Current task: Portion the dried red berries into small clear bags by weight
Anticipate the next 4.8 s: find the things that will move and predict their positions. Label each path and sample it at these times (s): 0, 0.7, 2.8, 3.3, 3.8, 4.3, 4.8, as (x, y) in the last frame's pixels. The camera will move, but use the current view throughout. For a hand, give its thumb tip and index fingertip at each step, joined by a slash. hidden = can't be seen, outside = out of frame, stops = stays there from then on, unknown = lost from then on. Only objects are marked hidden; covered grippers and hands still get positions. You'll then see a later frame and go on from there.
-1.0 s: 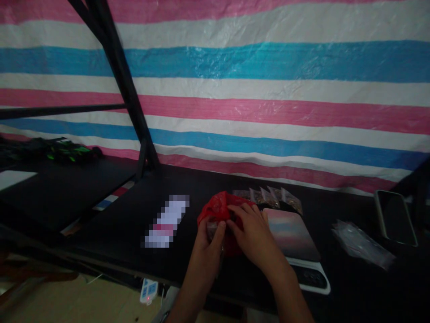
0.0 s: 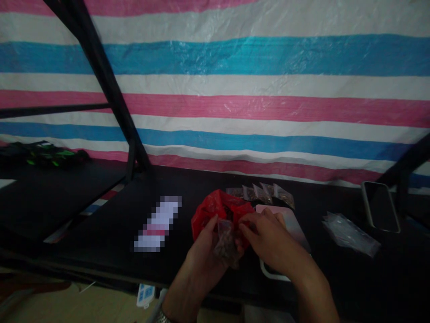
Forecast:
small clear bag of dried berries: (226, 244) (225, 243) (277, 229) (277, 229) (271, 230) (212, 249) (204, 239)
left hand: (220, 217)/(234, 222) (223, 213)/(225, 220) unknown
right hand: (243, 224)/(236, 230) (242, 221)/(235, 226) (293, 206)/(285, 205) (289, 206)/(282, 205) (280, 220)/(277, 225) (230, 223)/(223, 229) (218, 218)/(210, 206)

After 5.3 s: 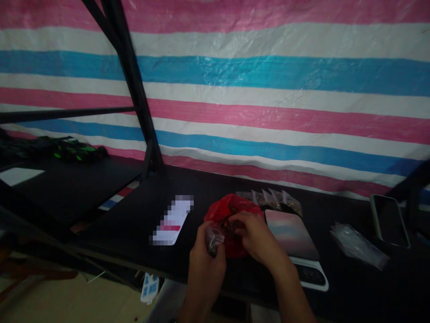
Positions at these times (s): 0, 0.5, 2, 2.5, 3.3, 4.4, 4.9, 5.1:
small clear bag of dried berries: (214, 240) (217, 237) (201, 236) (217, 235) (216, 235) (280, 231) stops
small clear scoop cup: (232, 225) (234, 221) (230, 220) (226, 226) (230, 211) (235, 222) stops
left hand: (218, 242)/(215, 223) (221, 230)/(219, 221) (209, 226)/(205, 220) (223, 230)/(220, 222) (223, 229)/(217, 219) (216, 228)/(205, 217) (218, 231)/(210, 222) (228, 250)/(229, 240)
right hand: (241, 232)/(227, 224) (242, 225)/(232, 213) (229, 227)/(221, 218) (234, 230)/(221, 225) (239, 217)/(230, 210) (300, 218)/(293, 214) (306, 215)/(298, 213) (304, 215)/(295, 213)

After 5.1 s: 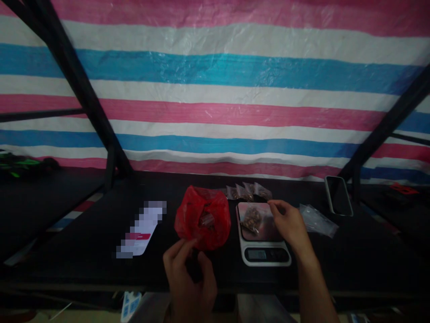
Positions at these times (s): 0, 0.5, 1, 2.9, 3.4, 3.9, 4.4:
small clear bag of dried berries: (253, 221) (254, 221) (225, 230) (258, 220) stops
left hand: (196, 250)/(195, 240) (202, 260)/(208, 255) (219, 232)/(214, 221) (198, 230)/(195, 222) (196, 230)/(193, 223) (191, 231)/(185, 225) (189, 231)/(186, 225)
right hand: (271, 203)/(265, 202) (261, 206)/(258, 209) (230, 210)/(228, 214) (277, 206)/(272, 205) (274, 205)/(268, 205) (270, 205)/(266, 206) (266, 204)/(262, 206)

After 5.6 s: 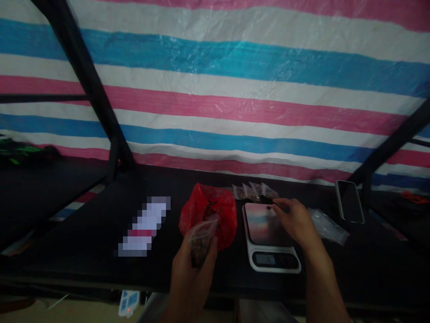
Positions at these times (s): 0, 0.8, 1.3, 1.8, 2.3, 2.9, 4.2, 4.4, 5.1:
small clear bag of dried berries: (202, 240) (189, 240) (257, 222) (261, 222) (261, 222) (262, 223) (236, 221) (231, 221) (230, 222)
left hand: (213, 236)/(208, 223) (199, 235)/(193, 220) (223, 232)/(214, 220) (225, 238)/(222, 230) (219, 243)/(217, 243) (202, 249)/(205, 246) (228, 217)/(229, 210) (221, 209)/(225, 215) (223, 209)/(226, 213)
right hand: (273, 204)/(271, 200) (228, 198)/(222, 197) (261, 209)/(261, 221) (286, 205)/(281, 206) (274, 204)/(269, 204) (270, 205)/(266, 207) (247, 205)/(246, 213) (239, 206)/(237, 213) (231, 208)/(228, 213)

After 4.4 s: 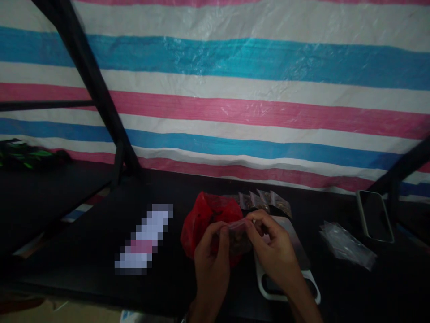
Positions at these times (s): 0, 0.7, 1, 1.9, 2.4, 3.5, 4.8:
small clear bag of dried berries: (238, 238) (237, 238) (237, 240) (224, 246) (305, 200) (290, 209) (290, 209)
left hand: (227, 225)/(231, 229) (230, 225)/(233, 228) (228, 228)/(232, 230) (217, 228)/(223, 236) (224, 239)/(234, 231) (183, 231)/(194, 219) (203, 244)/(214, 232)
right hand: (247, 221)/(245, 229) (238, 223)/(235, 229) (232, 225)/(231, 234) (222, 236)/(223, 244) (299, 192)/(300, 198) (236, 226)/(232, 207) (251, 237)/(227, 216)

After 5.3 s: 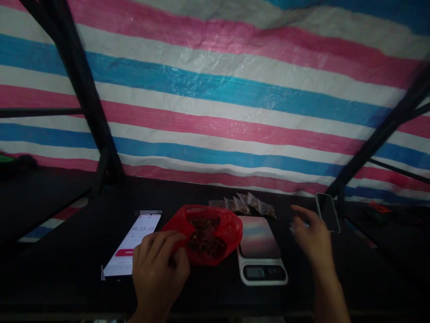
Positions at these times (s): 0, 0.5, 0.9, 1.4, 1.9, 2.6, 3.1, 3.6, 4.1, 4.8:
small clear scoop cup: (208, 231) hidden hidden hidden hidden hidden hidden (205, 227) (200, 228) hidden
small clear zip bag: hidden hidden hidden (282, 217) (230, 251) (193, 254) (177, 247) hidden hidden (194, 240)
left hand: (176, 244)/(186, 240) (219, 283)/(233, 293) (217, 269)/(230, 282) (237, 256)/(246, 254) (233, 262)/(235, 240) (200, 253)/(204, 233) (187, 239)/(188, 232) (180, 219)/(177, 220) unknown

